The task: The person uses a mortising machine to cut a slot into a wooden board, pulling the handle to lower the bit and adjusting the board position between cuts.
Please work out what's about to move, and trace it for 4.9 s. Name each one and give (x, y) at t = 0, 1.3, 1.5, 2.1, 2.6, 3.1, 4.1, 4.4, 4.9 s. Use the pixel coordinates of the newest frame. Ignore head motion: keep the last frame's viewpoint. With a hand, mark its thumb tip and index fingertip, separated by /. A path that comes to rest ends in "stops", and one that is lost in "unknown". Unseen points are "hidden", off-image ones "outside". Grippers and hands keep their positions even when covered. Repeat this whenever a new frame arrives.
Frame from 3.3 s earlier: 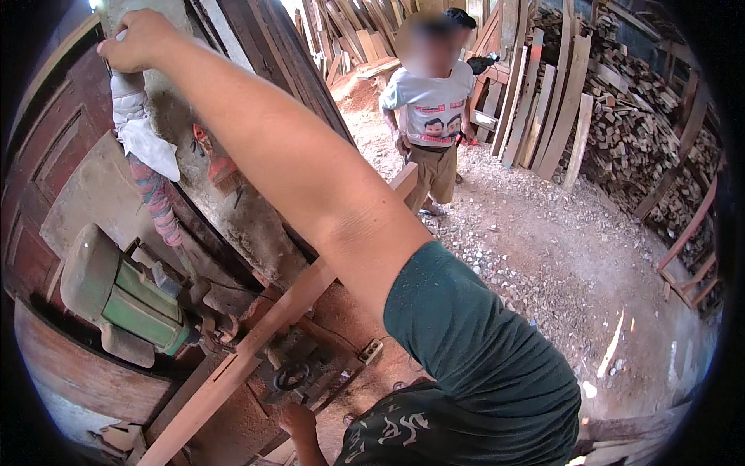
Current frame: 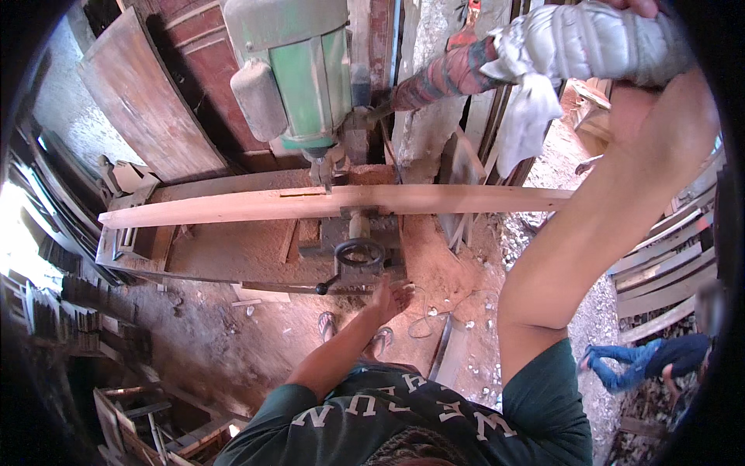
cloth-wrapped machine lever: (501, 61) (437, 249) (439, 262) (435, 256) (446, 259) (418, 259) (427, 265) (422, 268) (397, 272)
left hand: (390, 274)/(410, 284) (534, 316)/(539, 288) (522, 326)/(525, 300) (532, 285)/(510, 279) (526, 305)/(502, 299) (491, 318)/(474, 305) (344, 357)/(319, 347) outside (298, 381)/(296, 367)

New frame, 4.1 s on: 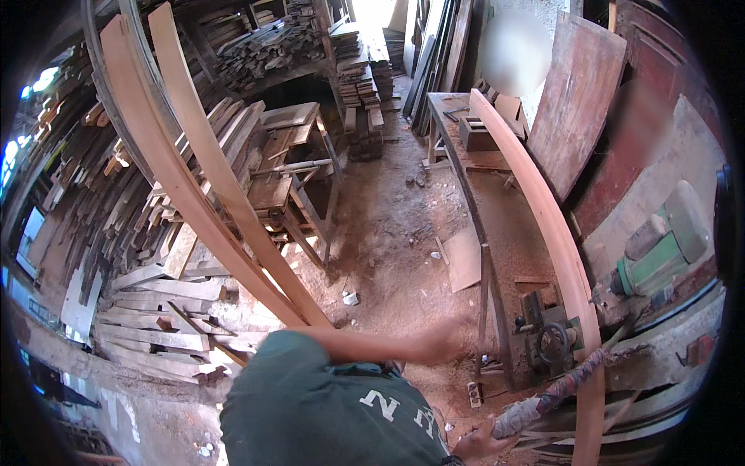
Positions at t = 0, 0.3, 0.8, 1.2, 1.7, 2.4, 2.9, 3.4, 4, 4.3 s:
cloth-wrapped machine lever: (549, 398) (550, 394) (549, 374) (564, 380) (564, 376) (556, 363) (553, 358) (557, 354) (557, 367) (552, 355)
left hand: (462, 348)/(468, 325) (232, 238)/(203, 242) (422, 309)/(433, 306) (512, 443)/(522, 436) (506, 446)/(510, 435) (497, 433)/(502, 424) (498, 427)/(501, 418) (500, 421)/(502, 413) (503, 425)/(507, 417) (503, 419)/(508, 409)
right hand: (497, 417)/(524, 425) (491, 418)/(522, 422) (481, 407)/(509, 415) (486, 401)/(495, 407) (485, 397)/(490, 399) (478, 387)/(486, 393) (473, 391)/(485, 391) (478, 387)/(486, 391) (483, 394)/(484, 399) (481, 385)/(482, 390)

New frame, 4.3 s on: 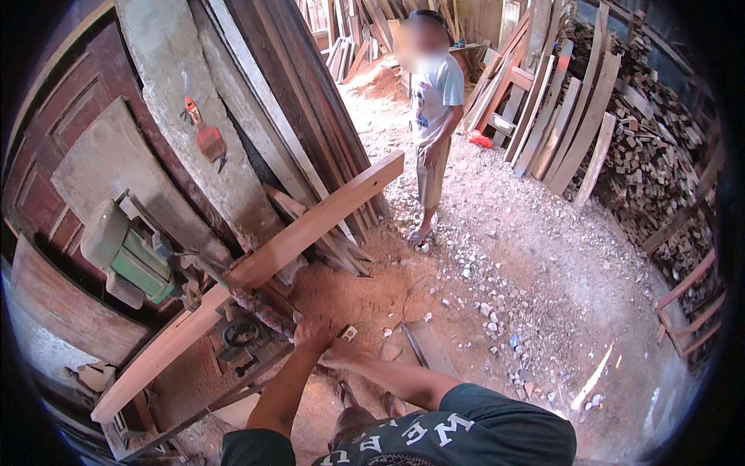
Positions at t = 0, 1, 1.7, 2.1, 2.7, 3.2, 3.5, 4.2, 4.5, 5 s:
cloth-wrapped machine lever: (262, 310) (248, 312) hidden hidden (138, 194) (124, 205) (148, 253) (231, 303) (244, 301) (277, 316)
black crank handle with ball knob: (247, 366) (247, 366) (247, 351) (247, 364) (250, 360) (247, 364) (245, 365) stops
left hand: (335, 321)/(326, 322) (270, 356)/(250, 346) (258, 359)/(255, 366) (246, 367)/(246, 371) (248, 363)/(247, 369) (246, 366)/(240, 367) (213, 331)/(201, 319) (308, 289)/(306, 281) (330, 302)/(316, 289) (342, 331)/(338, 329)
right hand: (320, 358)/(325, 351) (313, 374)/(291, 348) unknown

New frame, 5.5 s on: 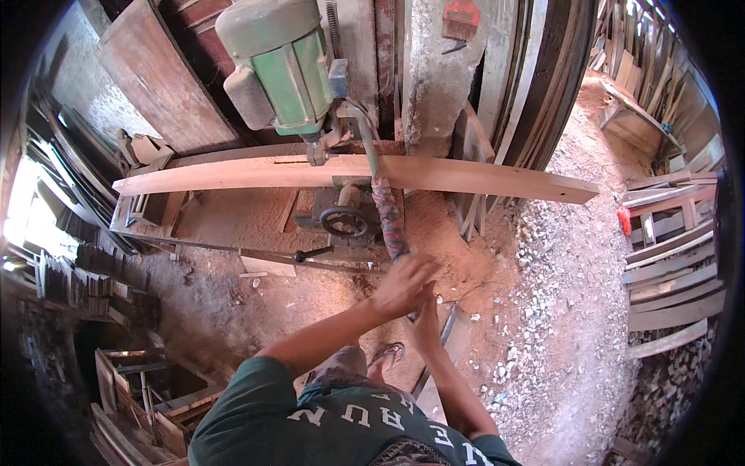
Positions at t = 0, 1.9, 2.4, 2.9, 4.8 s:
cloth-wrapped machine lever: (390, 221) hidden hidden hidden (407, 227)
left hand: (426, 283)/(434, 265) (299, 248)/(306, 256) (320, 267)/(323, 267) (404, 247)/(410, 243) (453, 313)/(450, 305)

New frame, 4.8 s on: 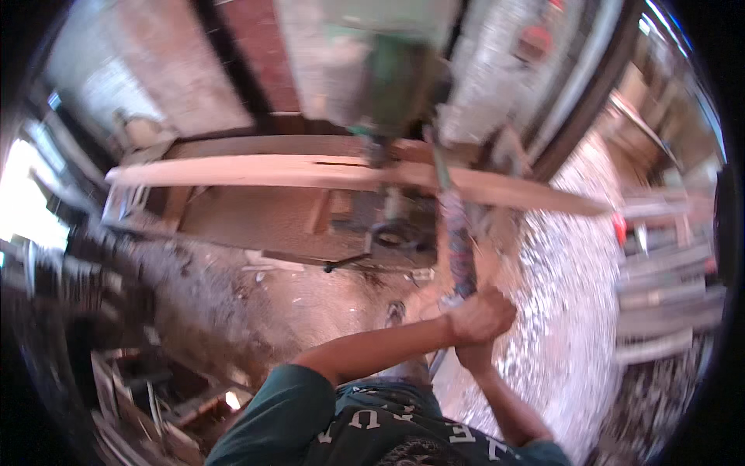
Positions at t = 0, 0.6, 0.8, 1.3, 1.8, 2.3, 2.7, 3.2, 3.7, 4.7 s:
cloth-wrapped machine lever: (458, 239) (445, 233) (466, 258) (598, 161) outside hidden hidden hidden hidden hidden
metal try square: (124, 200) (124, 200) (124, 200) (124, 200) (124, 200) (124, 200) (124, 200) (124, 200) (130, 196) (127, 179)
left hand: (503, 324)/(500, 317) (483, 298)/(491, 288) (430, 289)/(435, 267) (351, 268)/(334, 248) (304, 342)/(291, 332) (252, 350)/(253, 355) (213, 288)/(213, 286) (152, 262)/(153, 264) (136, 204)/(131, 205) (119, 207)/(122, 209)
right hand: (456, 328)/(464, 310) (442, 308)/(451, 288) (470, 353)/(490, 322) unknown

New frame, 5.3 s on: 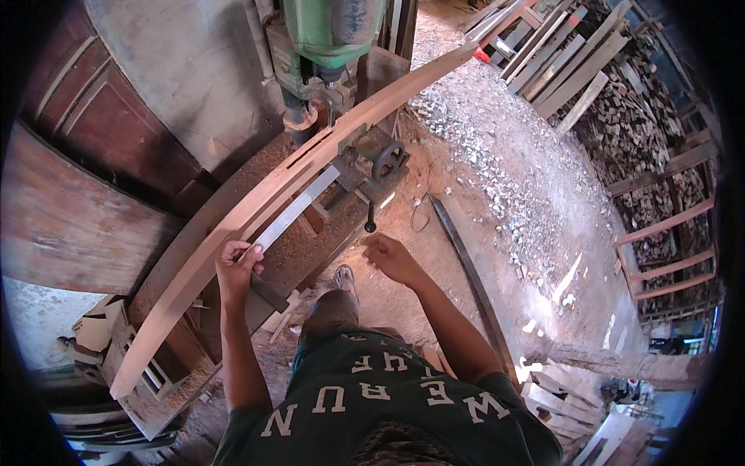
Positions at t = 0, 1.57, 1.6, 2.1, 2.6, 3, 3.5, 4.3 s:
metal try square: (279, 227) (283, 195) (283, 196) (292, 186) (295, 182) stops
left hand: (259, 247)/(254, 248) (265, 225)/(249, 231) (265, 224)/(250, 231) (267, 219)/(254, 223) stops
right hand: (367, 249)/(364, 242) (343, 145)/(341, 145) (343, 144)/(342, 145) (350, 141)/(351, 141) (349, 138)/(350, 137) stops

